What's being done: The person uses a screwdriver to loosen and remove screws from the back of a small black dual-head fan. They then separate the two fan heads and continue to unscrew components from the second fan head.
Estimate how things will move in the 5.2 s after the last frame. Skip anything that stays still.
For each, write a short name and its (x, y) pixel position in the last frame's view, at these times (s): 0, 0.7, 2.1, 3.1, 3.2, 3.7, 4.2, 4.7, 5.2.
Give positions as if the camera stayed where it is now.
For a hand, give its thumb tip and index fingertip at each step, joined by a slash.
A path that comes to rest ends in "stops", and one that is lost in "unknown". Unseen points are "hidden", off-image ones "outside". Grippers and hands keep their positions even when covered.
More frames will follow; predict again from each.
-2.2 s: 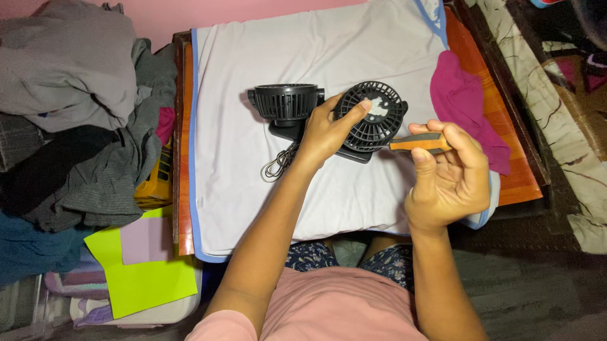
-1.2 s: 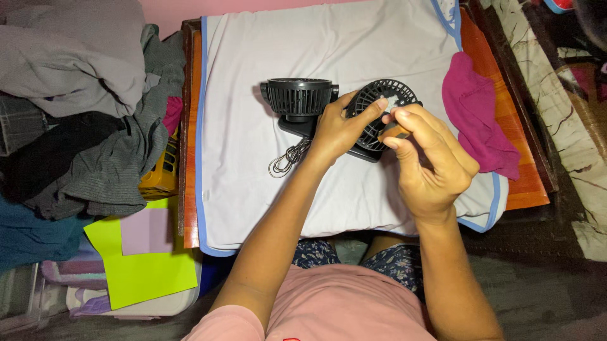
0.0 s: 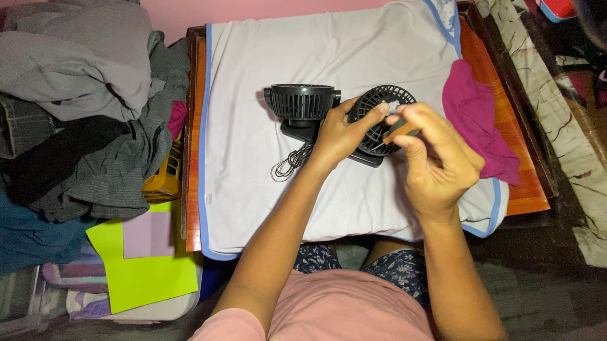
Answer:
left hand: (384, 107)/(379, 103) (382, 108)/(379, 104) (371, 159)/(354, 101) stops
right hand: (402, 124)/(408, 105) (389, 131)/(406, 115) (389, 126)/(404, 105) (384, 137)/(414, 111) (385, 129)/(405, 108) (395, 131)/(415, 117) (400, 131)/(414, 109) (407, 142)/(427, 109) (414, 140)/(416, 117)

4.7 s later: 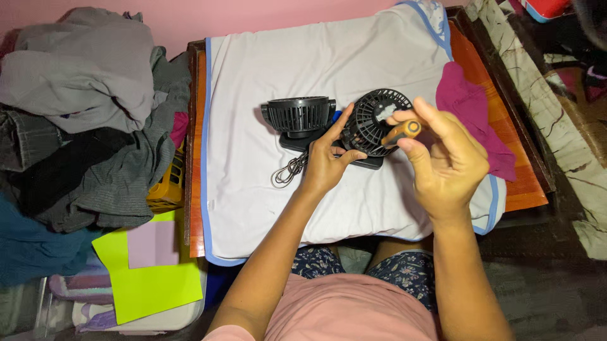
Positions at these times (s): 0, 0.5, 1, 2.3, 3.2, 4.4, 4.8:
right hand: (399, 140)/(416, 108) (407, 138)/(407, 117) (386, 146)/(405, 116) (389, 133)/(410, 106) (400, 131)/(411, 112) (412, 134)/(412, 115) (412, 136)/(419, 113)

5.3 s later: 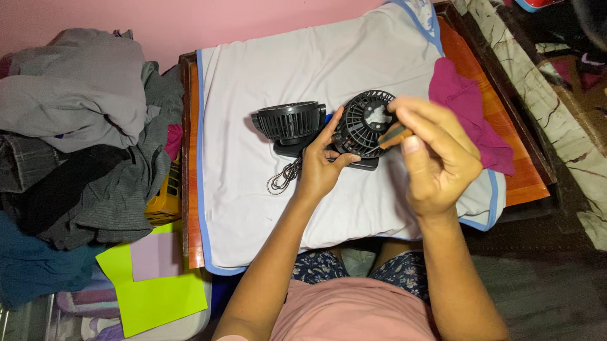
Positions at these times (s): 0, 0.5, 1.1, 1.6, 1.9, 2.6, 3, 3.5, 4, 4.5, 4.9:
black dual-head fan: (327, 128) (329, 128) (332, 127) (334, 128) (333, 125) (336, 132) (348, 151) (348, 151) (359, 143) (349, 131) (358, 131)
orange and gray screwdriver: (390, 139) (392, 133) (366, 179) (361, 210) (359, 223) (355, 243) (366, 237) (386, 226) (502, 165) (518, 140) (502, 141)
left hand: (361, 160)/(340, 107) (363, 160)/(340, 107) (362, 158)/(340, 106) (372, 155)/(346, 107) (371, 156)/(345, 109) (366, 147)/(336, 105) (368, 247)/(374, 226) (369, 201)/(369, 193) (394, 114)/(361, 90) (396, 123)/(373, 82) (365, 143)/(378, 92)
right hand: (399, 134)/(402, 107) (375, 134)/(400, 99) (392, 126)/(400, 113) (388, 118)/(387, 106) (400, 191)/(397, 191) (363, 250)/(353, 233) (355, 254)/(353, 248) (388, 240)/(379, 221) (509, 170)/(517, 161) (557, 145)/(536, 132) (523, 135)/(532, 112)

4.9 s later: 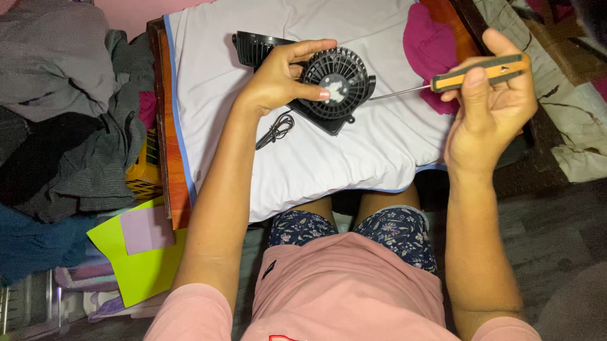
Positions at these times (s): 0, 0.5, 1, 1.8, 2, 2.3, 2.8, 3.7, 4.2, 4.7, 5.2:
black dual-head fan: (306, 79) (300, 83) (298, 82) (271, 62) (269, 59) (262, 57) (258, 55) (247, 52) (255, 51) (263, 51) (264, 52)
orange and gray screwdriver: (453, 81) (419, 81) (408, 82) (400, 64) (382, 59) (374, 59) (348, 61) (337, 61) (329, 54) (320, 50) (314, 52)
left hand: (326, 101)/(334, 45) (309, 113)/(331, 61) (335, 75)/(345, 64) (308, 51)/(316, 40) (310, 65)/(318, 53) (301, 55)/(311, 54) (301, 51)/(310, 51) (291, 105)/(301, 113) (299, 104)/(301, 117) stops
right hand: (470, 69)/(482, 47) (417, 74)/(463, 41) (400, 77)/(443, 45) (397, 57)/(444, 20) (378, 54)/(420, 18) (370, 54)/(415, 13) (337, 64)/(371, 24) (327, 64)/(354, 24) (317, 64)/(340, 14) (314, 66)/(320, 21) (310, 66)/(307, 21)

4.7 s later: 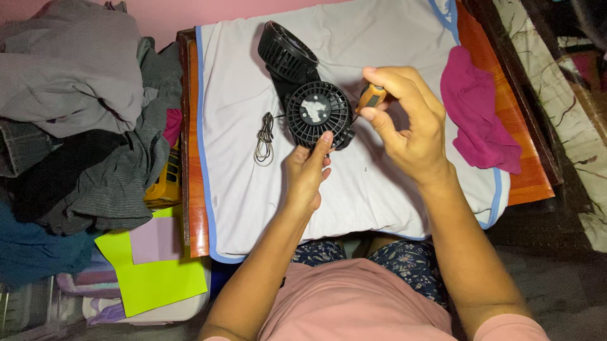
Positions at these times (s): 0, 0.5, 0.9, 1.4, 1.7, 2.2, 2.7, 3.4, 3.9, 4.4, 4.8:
orange and gray screwdriver: (367, 102) (364, 107) (360, 111) (366, 103) (369, 102) (364, 101) (370, 101) (374, 98) stops
right hand: (358, 114)/(372, 76) (357, 118)/(361, 79) (364, 106)/(362, 79) (362, 116)/(369, 75) (374, 100)/(375, 68) (363, 111)/(369, 73) (361, 106)/(370, 69) (376, 94)/(380, 54) (367, 90)/(376, 55) (367, 90)/(379, 51) (374, 90)/(382, 53)

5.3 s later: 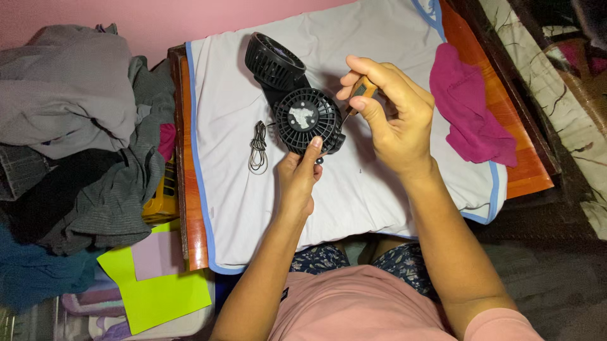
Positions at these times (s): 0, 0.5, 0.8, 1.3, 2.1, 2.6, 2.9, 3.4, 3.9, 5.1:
right hand: (354, 94)/(354, 59) (335, 107)/(343, 69) (338, 116)/(341, 69) (342, 106)/(345, 74) (347, 108)/(343, 76) (344, 118)/(345, 76) (352, 100)/(348, 70) (351, 110)/(351, 76) (348, 107)/(351, 70) (367, 88)/(368, 63)

